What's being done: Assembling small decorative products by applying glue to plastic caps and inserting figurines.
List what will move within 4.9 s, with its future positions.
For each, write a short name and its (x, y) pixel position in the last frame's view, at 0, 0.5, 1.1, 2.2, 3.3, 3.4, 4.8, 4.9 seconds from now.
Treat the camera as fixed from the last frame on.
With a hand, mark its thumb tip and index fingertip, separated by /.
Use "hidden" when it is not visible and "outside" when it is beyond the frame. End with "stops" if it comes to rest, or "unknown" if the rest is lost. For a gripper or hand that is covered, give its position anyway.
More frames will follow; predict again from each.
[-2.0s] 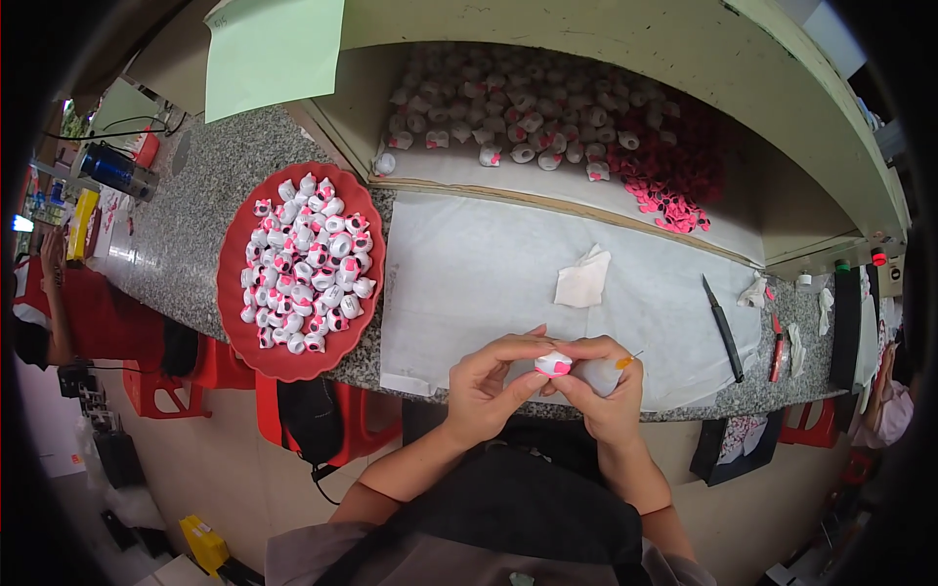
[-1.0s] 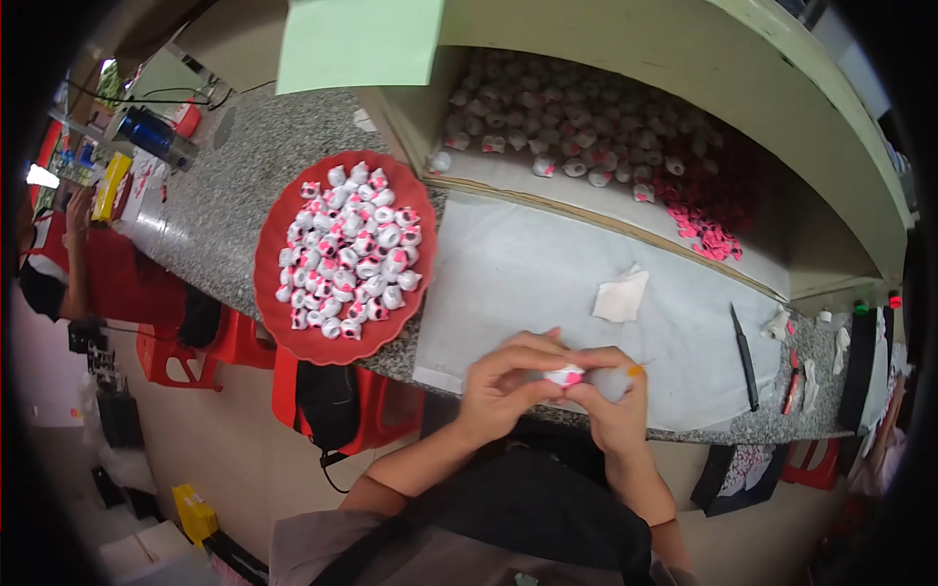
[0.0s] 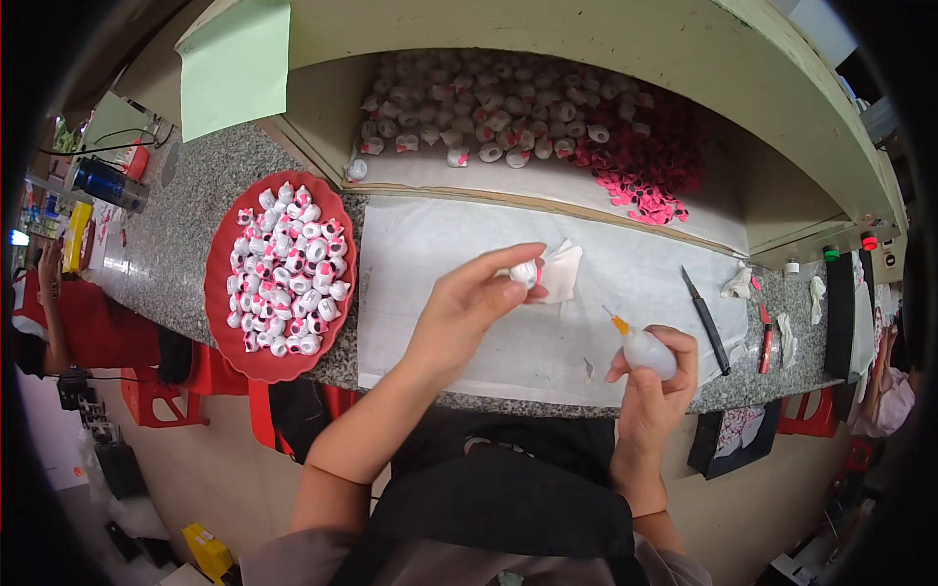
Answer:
clear glue bottle with orange needle tip: (646, 352) (584, 440) (581, 439) (575, 444) (615, 193) (616, 194) (575, 368) (565, 375)
white cat-head figurine with pink bow: (526, 272) (501, 340) (504, 345) (510, 350) (439, 307) (438, 305) (505, 353) (509, 360)
left hand: (525, 292)/(534, 259) (501, 361)/(504, 314) (505, 367)/(506, 321) (516, 374)/(514, 335) (454, 331)/(435, 292) (452, 331)/(434, 292) (503, 376)/(504, 340) (503, 381)/(506, 347)
right hand: (636, 369)/(648, 338) (544, 455)/(605, 442) (540, 453)/(597, 444) (535, 460)/(588, 445) (615, 199)/(619, 182) (614, 199)/(618, 182) (527, 368)/(543, 347) (521, 381)/(539, 347)

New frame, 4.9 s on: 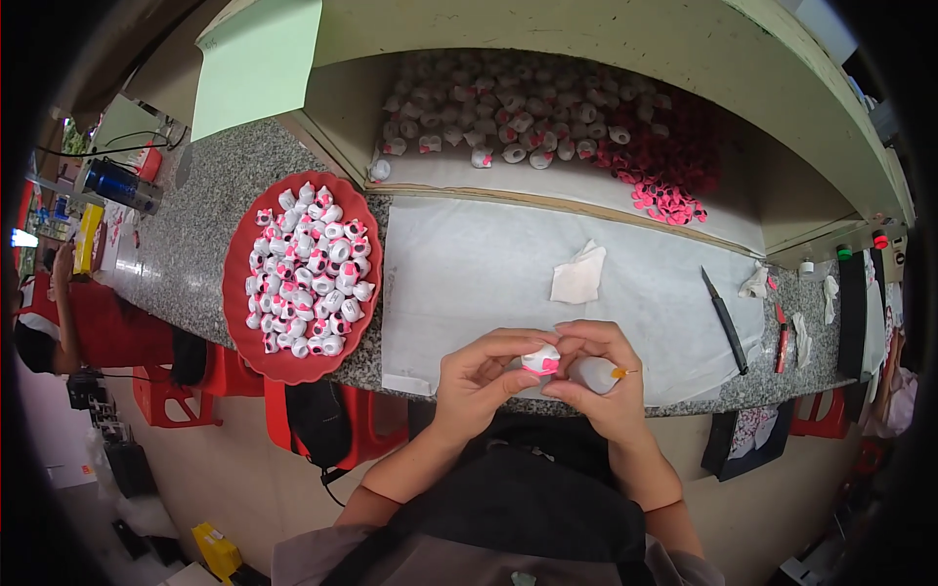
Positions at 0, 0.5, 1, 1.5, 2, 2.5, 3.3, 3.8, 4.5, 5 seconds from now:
clear glue bottle with orange needle tip: (594, 374) (602, 378) (601, 371) (596, 377) (583, 363) (648, 352) (652, 400) (600, 433) stops
white cat-head figurine with pink bow: (541, 359) (544, 373) (546, 362) (541, 369) (395, 324) hidden hidden hidden hidden hidden
white cat-head figurine with pink bow: hidden hidden hidden hidden hidden hidden (530, 322) (531, 338) (533, 342) (538, 348)
left hand: (532, 381)/(536, 347) (532, 388)/(538, 366) (533, 379)/(539, 347) (527, 382)/(536, 358) (413, 353)/(397, 340) (632, 142)/(645, 121) (531, 347)/(528, 305) (531, 362)/(527, 315) (534, 368)/(530, 320) (538, 372)/(542, 330)
right hand: (550, 381)/(568, 346) (543, 394)/(557, 368) (550, 381)/(552, 350) (543, 391)/(552, 359) (537, 374)/(549, 310) (639, 365)/(650, 334) (635, 424)/(677, 389) (559, 459)/(620, 439) (577, 474)/(619, 435) (568, 474)/(609, 436)

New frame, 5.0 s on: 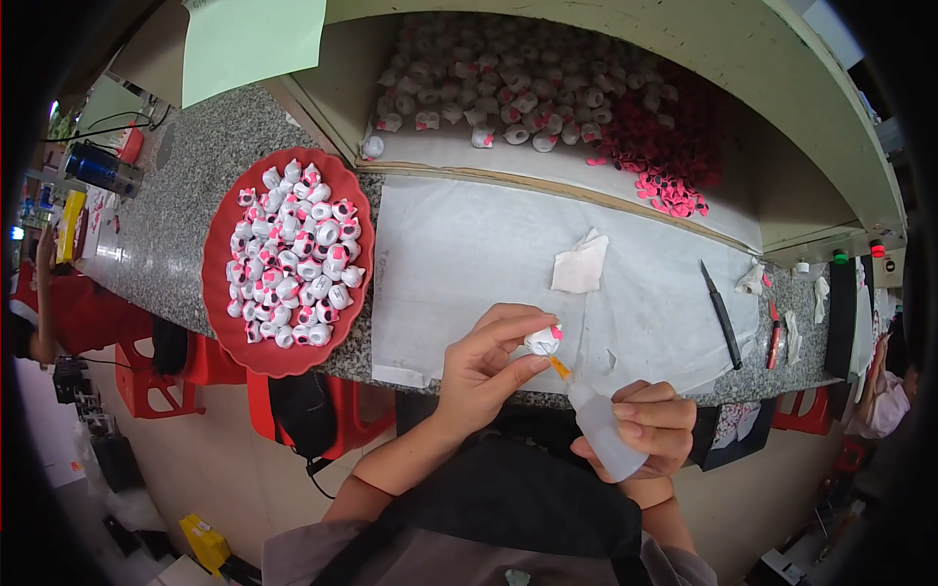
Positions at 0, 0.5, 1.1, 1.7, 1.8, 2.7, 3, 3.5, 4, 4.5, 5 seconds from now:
clear glue bottle with orange needle tip: (605, 432) (614, 422) (598, 179) (602, 291) (591, 307) (600, 351) (587, 358) (596, 362) (599, 362) (599, 356) (582, 365)
white cat-head figurine with pink bow: (544, 340) (538, 330) (452, 294) (485, 306) (502, 314) (529, 335) (533, 346) (536, 359) (542, 352) (542, 345) (503, 360)
tiny pink sunglasses piece: hidden hidden hidden (545, 283) (531, 305) (532, 344) (531, 358) (535, 372) (541, 364) (541, 358) hidden
left hand: (544, 365)/(549, 321) (537, 356)/(541, 312) (460, 320)/(442, 271) (487, 330)/(475, 277) (504, 341)/(497, 286) (530, 358)/(530, 325) (517, 361)/(522, 328) (524, 373)/(531, 347) (528, 372)/(538, 339) (535, 369)/(538, 331) (505, 391)/(503, 365)
right hand: (577, 473)/(623, 434) (571, 436)/(634, 423) (605, 191)/(604, 164) (562, 292)/(562, 284) (542, 317)/(546, 304) (542, 352)/(561, 338) (532, 372)/(544, 332) (538, 379)/(545, 352) (547, 368)/(551, 338) (549, 363)/(549, 332) (528, 376)/(530, 328)

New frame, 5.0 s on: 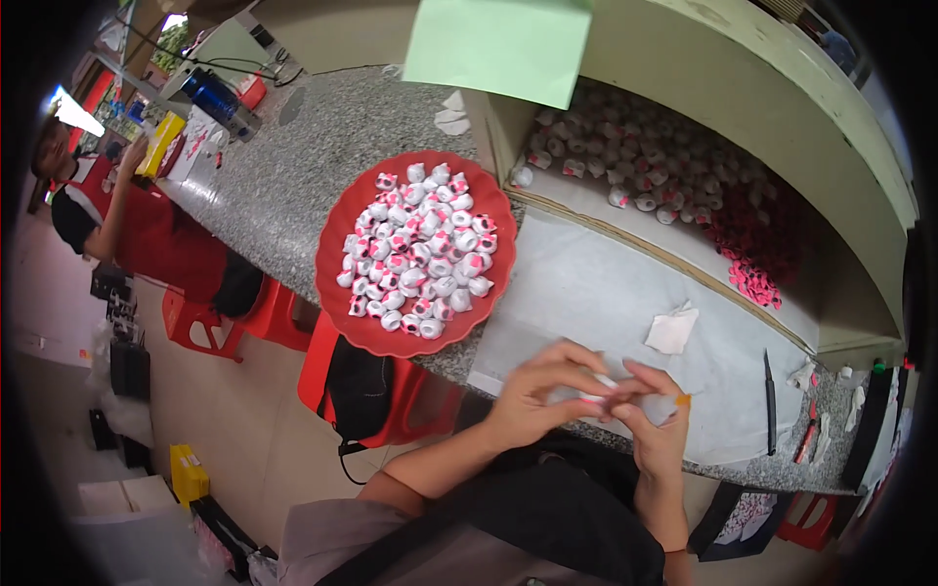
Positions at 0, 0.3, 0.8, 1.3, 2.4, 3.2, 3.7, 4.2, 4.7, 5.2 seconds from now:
clear glue bottle with orange needle tip: (658, 407) (689, 386) (700, 407) (713, 395) (683, 461) (680, 461) (682, 461) (681, 461) (734, 356) (697, 280)
white cat-head figurine with pink bow: hidden hidden hidden hidden (640, 368) (640, 373) (640, 376) (641, 374) (598, 324) (586, 311)
left hand: (594, 415)/(599, 391) (570, 270)/(572, 225) (724, 216)/(721, 188) (720, 229)/(723, 210) (636, 390)/(638, 349) (634, 392)/(641, 352) (634, 397)/(640, 356) (635, 395)/(645, 362) (597, 344)/(595, 307) (584, 331)/(579, 293)
right hand: (613, 407)/(625, 368) (654, 388)/(692, 333) (687, 405)/(728, 353) (710, 399)/(729, 364) (636, 470)/(701, 455) (633, 472)/(697, 455) (640, 469)/(696, 460) (633, 476)/(697, 455) (715, 364)/(739, 343) (700, 291)/(704, 268)

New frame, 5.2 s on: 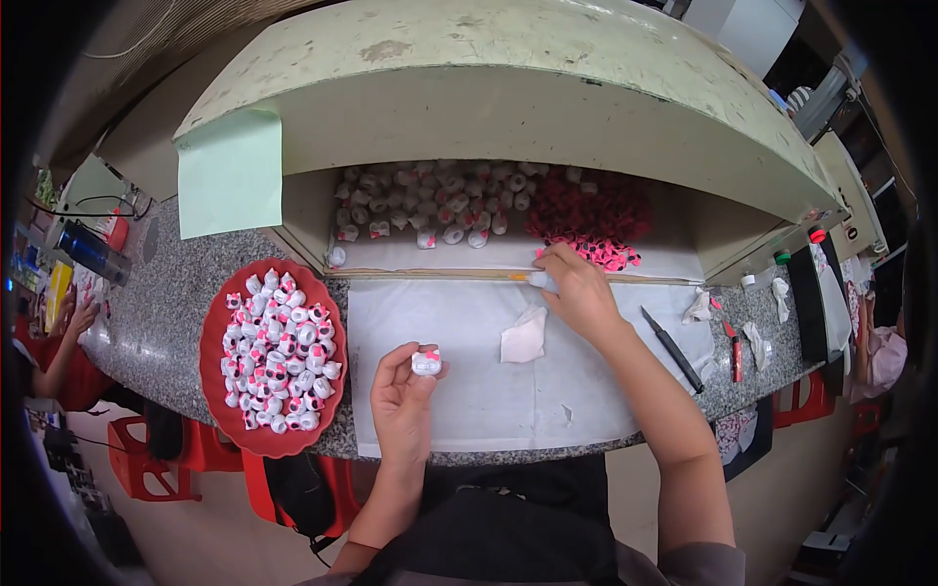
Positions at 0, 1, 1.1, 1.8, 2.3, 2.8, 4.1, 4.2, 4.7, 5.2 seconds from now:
clear glue bottle with orange needle tip: (542, 280) (561, 384) (561, 386) (550, 406) (557, 408) (564, 404) (555, 412) (562, 410) (519, 399) (612, 370)
white cat-head figurine with pink bow: (427, 362) (495, 384) (495, 385) (494, 394) (509, 408) (516, 401) (503, 409) (492, 411) (444, 395) (310, 378)
tiny pink sunglasses piece: hidden (501, 397) (502, 397) (496, 406) (510, 419) (515, 411) (505, 419) (493, 420) hidden hidden
white tissue: (523, 335) (523, 335) (523, 335) (523, 335) (523, 335) (523, 335) (523, 335) (523, 335) (467, 387) (561, 348)
left hand: (430, 381)/(415, 348) (492, 400)/(496, 379) (490, 398)/(496, 378) (492, 412)/(489, 386) (504, 424)/(502, 400) (509, 420)/(510, 390) (502, 424)/(499, 397) (494, 425)/(488, 398) (451, 411)/(434, 387) (313, 388)/(307, 361)
right hand: (551, 288)/(544, 266) (518, 395)/(537, 380) (519, 395)/(539, 379) (508, 422)/(516, 385) (513, 423)/(520, 402) (522, 417)/(523, 394) (521, 424)/(516, 401) (527, 419)/(522, 394) (479, 411)/(485, 396) (584, 376)/(592, 347)

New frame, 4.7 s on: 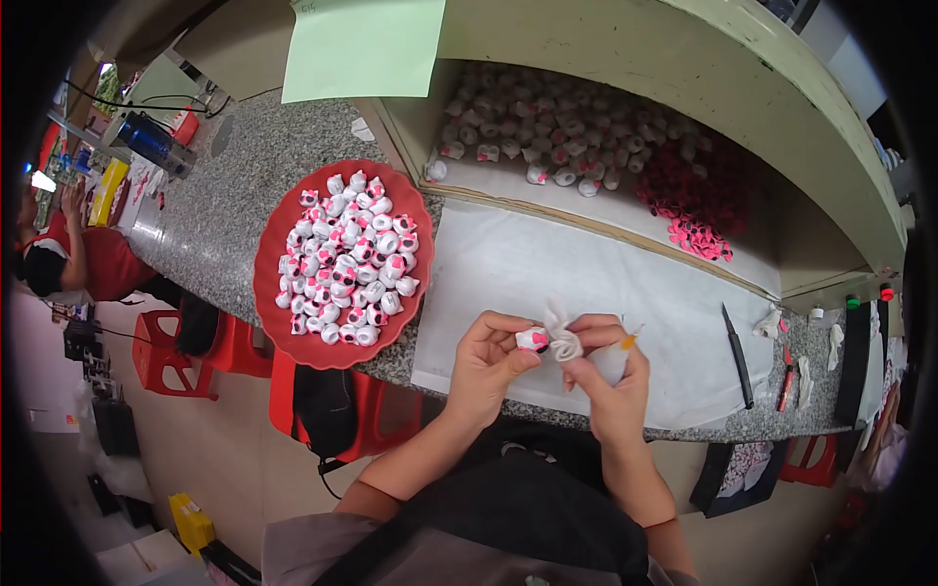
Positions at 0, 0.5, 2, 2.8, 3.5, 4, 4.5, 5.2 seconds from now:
clear glue bottle with orange needle tip: (610, 362) (693, 360) (722, 403) (644, 454) (650, 456) (653, 457) (640, 456) (696, 398)
white cat-head figurine with pink bow: (532, 338) (395, 287) hidden hidden hidden hidden hidden hidden
white cat-head figurine with pink bow: hidden hidden (602, 343) (593, 363) (593, 364) (593, 365) (596, 373) (553, 334)
white tissue: (561, 335) (652, 322) (665, 342) stops
left hand: (535, 357)/(523, 329) (396, 299)/(395, 269) (594, 359)/(597, 331) (591, 386)/(592, 345) unknown
right hand: (566, 364)/(577, 349) (665, 357)/(680, 330) (719, 415)/(734, 393) (598, 467)/(663, 453) unknown

